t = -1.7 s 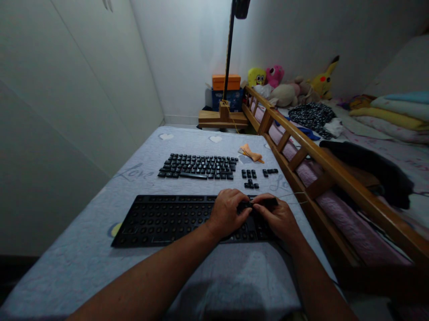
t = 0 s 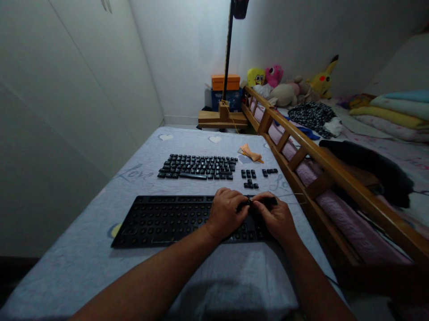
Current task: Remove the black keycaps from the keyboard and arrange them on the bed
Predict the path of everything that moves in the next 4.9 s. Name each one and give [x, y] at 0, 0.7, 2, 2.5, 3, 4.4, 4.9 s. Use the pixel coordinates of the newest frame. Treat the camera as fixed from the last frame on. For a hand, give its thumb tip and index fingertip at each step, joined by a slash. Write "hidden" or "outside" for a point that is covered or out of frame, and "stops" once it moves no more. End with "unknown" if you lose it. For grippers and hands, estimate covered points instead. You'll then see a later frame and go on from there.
black keycap puller with wire loop: [267, 202] [272, 203] [279, 171] [275, 171] stops
black keycap: [250, 203] [253, 201] [271, 174] [270, 175] stops
right hand: [256, 202]/[253, 203] [265, 202]/[257, 203] [273, 175]/[271, 173] [272, 176]/[268, 173] stops

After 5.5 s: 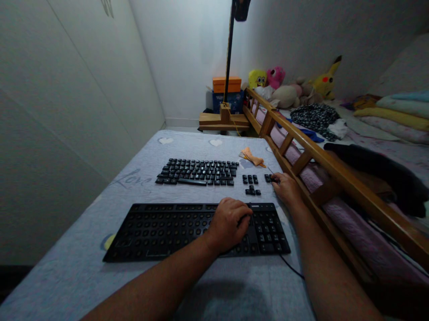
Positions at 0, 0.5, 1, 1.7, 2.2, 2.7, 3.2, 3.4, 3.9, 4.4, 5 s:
black keycap puller with wire loop: [276, 177] [277, 177] [277, 177] [283, 192] [291, 211] [295, 224] [296, 227] [295, 225] [292, 220] [288, 216] [284, 214]

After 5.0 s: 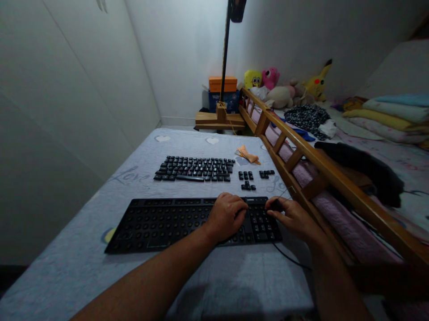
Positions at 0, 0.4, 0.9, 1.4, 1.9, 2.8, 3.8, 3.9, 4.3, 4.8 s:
black keycap puller with wire loop: [277, 206] [278, 206] [277, 202] [278, 201] [271, 202] [271, 207] [265, 200] [270, 192] [280, 173] [279, 176]
black keycap: hidden hidden hidden hidden [256, 207] [252, 207] [251, 197] [254, 191] [271, 174] [271, 176]
left hand: [244, 210]/[249, 210] [245, 211]/[249, 211] [245, 211]/[249, 211] [245, 211]/[250, 211] [250, 216]/[250, 206] [246, 212]/[248, 207] [245, 206]/[248, 196] [243, 206]/[247, 192] [242, 207]/[248, 194] [243, 209]/[249, 197]
right hand: [268, 211]/[266, 209] [269, 210]/[267, 209] [268, 207]/[267, 207] [268, 206]/[268, 205] [261, 205]/[260, 204] [260, 207]/[258, 208] [253, 201]/[250, 199] [258, 193]/[255, 191] [273, 175]/[272, 174] [273, 177]/[271, 176]

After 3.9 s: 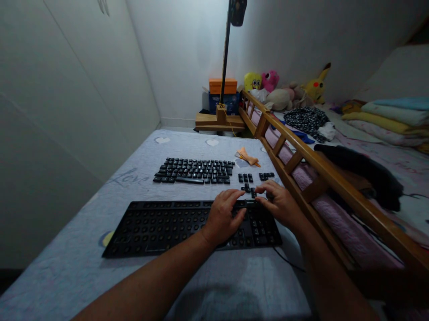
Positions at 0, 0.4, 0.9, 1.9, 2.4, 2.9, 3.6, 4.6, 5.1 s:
black keycap puller with wire loop: [269, 195] [280, 176] [278, 178] [278, 178] [277, 178] [281, 177] [280, 198] [272, 223] [272, 221]
black keycap: [253, 194] [271, 177] stops
left hand: [243, 209]/[246, 195] [242, 210]/[248, 197] [243, 212]/[249, 200] [243, 213]/[249, 204] [243, 213]/[249, 205] [243, 213]/[249, 205] [243, 215]/[250, 208] stops
right hand: [257, 196]/[255, 194] [272, 178]/[272, 177] [273, 180]/[271, 179] [272, 179]/[270, 177] [272, 179]/[270, 176] [274, 175]/[272, 176] [276, 189]/[272, 197] [262, 220]/[262, 226] [263, 219]/[260, 225]

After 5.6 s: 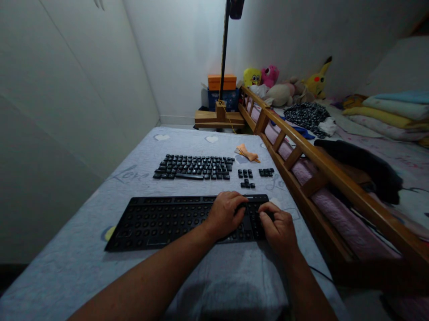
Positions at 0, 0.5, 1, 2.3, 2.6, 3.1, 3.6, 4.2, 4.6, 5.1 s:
black keycap puller with wire loop: [271, 215] [274, 214] [276, 211] [265, 212] [265, 213] [266, 215] [265, 219] [265, 206] stops

